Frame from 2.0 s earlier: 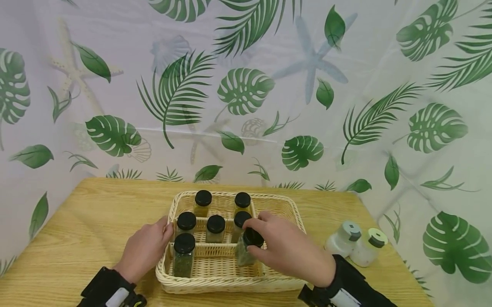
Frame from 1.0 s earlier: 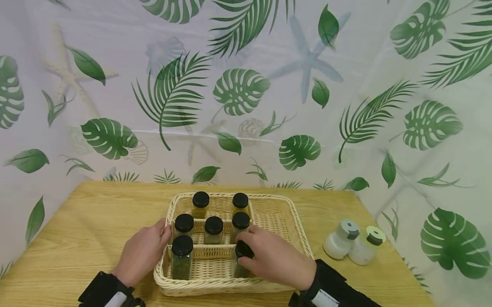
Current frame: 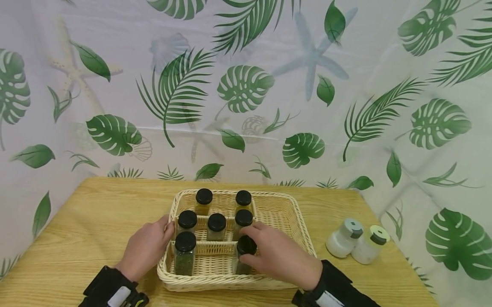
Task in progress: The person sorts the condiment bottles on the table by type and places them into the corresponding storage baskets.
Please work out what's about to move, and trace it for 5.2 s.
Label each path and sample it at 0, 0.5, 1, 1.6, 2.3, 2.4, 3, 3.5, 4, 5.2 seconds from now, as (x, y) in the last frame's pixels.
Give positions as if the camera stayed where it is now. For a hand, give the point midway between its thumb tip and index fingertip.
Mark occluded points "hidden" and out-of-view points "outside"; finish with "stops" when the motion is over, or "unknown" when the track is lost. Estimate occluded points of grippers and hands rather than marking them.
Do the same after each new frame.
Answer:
white shaker with blue-grey cap: (344, 238) (344, 238) (344, 238) (343, 239) (341, 239) (342, 239) (338, 238) (336, 227) (328, 214) (282, 210)
right hand: (247, 239) (275, 228) (323, 219) (344, 222) (344, 220) (344, 219) (341, 219) (338, 208) (330, 195) (286, 194)

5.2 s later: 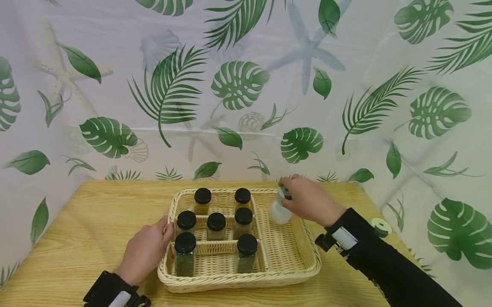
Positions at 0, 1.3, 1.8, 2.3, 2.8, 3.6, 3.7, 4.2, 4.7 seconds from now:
white shaker with yellow cap: (376, 231) (376, 231) (376, 231) (376, 231) (376, 231) (372, 240) (372, 240) (367, 237) (354, 229)
right hand: (285, 191) (279, 194) (299, 193) (335, 198) (361, 210) (368, 218) (368, 218) (366, 216) (354, 208)

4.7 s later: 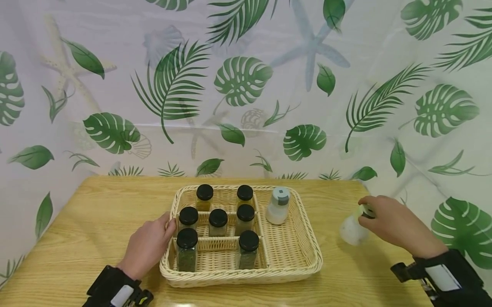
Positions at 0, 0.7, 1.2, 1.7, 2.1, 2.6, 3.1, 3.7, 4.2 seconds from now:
white shaker with yellow cap: (357, 227) (336, 219) (313, 217) (294, 224) (288, 232) (286, 237) stops
right hand: (356, 206) (337, 200) (316, 197) (298, 205) (290, 213) (288, 218) (284, 216) (300, 209) (309, 219)

